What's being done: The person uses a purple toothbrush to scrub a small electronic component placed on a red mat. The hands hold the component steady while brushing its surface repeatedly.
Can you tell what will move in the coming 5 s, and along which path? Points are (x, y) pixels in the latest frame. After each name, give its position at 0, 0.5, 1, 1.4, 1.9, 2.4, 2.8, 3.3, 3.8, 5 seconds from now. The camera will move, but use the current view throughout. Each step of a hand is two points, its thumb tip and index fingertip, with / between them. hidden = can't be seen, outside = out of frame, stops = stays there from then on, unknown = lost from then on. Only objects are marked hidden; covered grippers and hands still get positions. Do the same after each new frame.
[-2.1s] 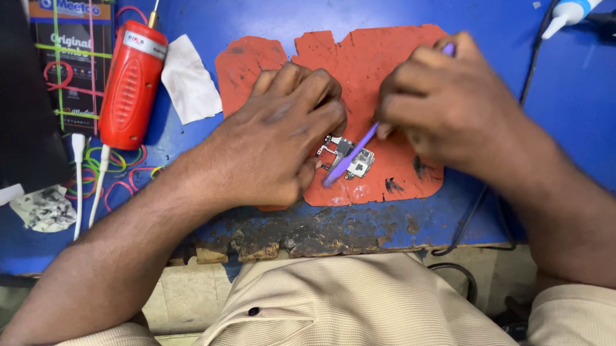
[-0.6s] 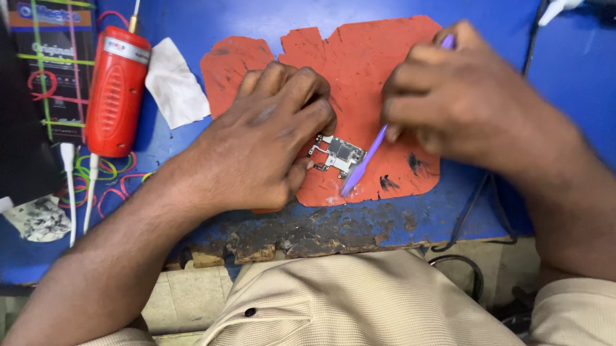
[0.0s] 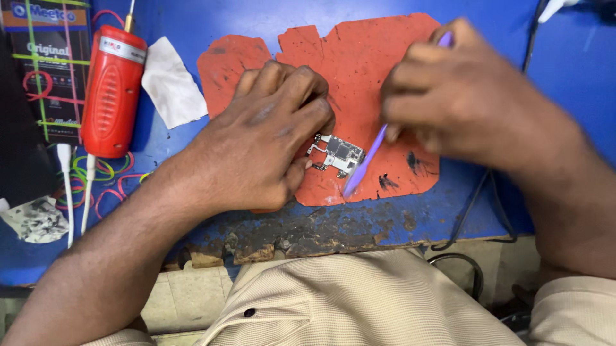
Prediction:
purple toothbrush: (374, 148) (374, 131) (381, 106) (362, 128) (369, 100) (370, 94) (358, 127) (373, 106) (365, 136) (375, 141)
left hand: (295, 162)/(322, 119) (294, 164)/(320, 124) (295, 163)/(321, 124) (298, 160)/(323, 124) (291, 161)/(327, 114) (294, 159)/(331, 108) (292, 159)/(325, 117) (296, 160)/(322, 124) stops
right hand: (419, 132)/(411, 123) (418, 109)/(410, 107) (394, 100)/(400, 100) (409, 106)/(402, 110) (390, 88)/(396, 89) (399, 88)/(403, 91) (400, 97)/(395, 105) (392, 91)/(395, 91) (402, 111)/(396, 120) (427, 120)/(413, 118)

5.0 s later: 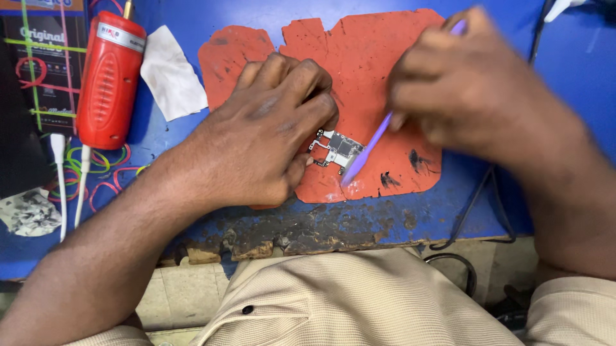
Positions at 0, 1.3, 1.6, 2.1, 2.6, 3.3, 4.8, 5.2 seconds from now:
purple toothbrush: (375, 138) (404, 84) (426, 62) (377, 128) (382, 114) (368, 127) (365, 120) (364, 128)
left hand: (297, 155)/(325, 118) (297, 151)/(323, 115) (346, 173)/(319, 106) (312, 163)/(349, 119) (313, 158)/(353, 118) (315, 159)/(359, 115) (310, 151)/(367, 97) (307, 152)/(363, 99)
right hand: (429, 118)/(415, 116) (442, 60)/(444, 60) (467, 50)/(476, 50) (420, 112)/(427, 105) (398, 93)/(404, 84) (416, 96)/(416, 100) (423, 90)/(411, 96) (410, 97)/(409, 102)

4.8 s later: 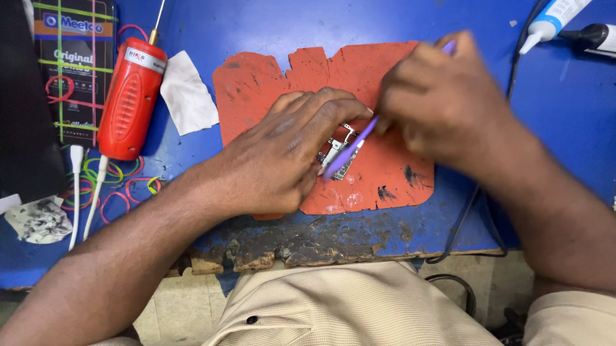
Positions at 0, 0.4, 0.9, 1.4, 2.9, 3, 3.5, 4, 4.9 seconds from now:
purple toothbrush: (362, 136) (362, 144) (375, 130) (386, 120) (377, 127) (379, 122) (364, 133) stops
left hand: (313, 163)/(364, 115) (310, 164)/(361, 116) (309, 164)/(360, 121) (313, 164)/(362, 118) (314, 167)/(362, 121) (310, 166)/(359, 120) (312, 166)/(361, 116) (306, 166)/(363, 113) (302, 163)/(361, 102)
right hand: (414, 110)/(404, 115) (403, 116)/(402, 120) (417, 113)/(408, 112) (405, 112)/(414, 105) (404, 109)/(399, 112) (397, 103)/(401, 100) (413, 109)/(401, 117) (416, 108)/(404, 115) (408, 109)/(397, 110)

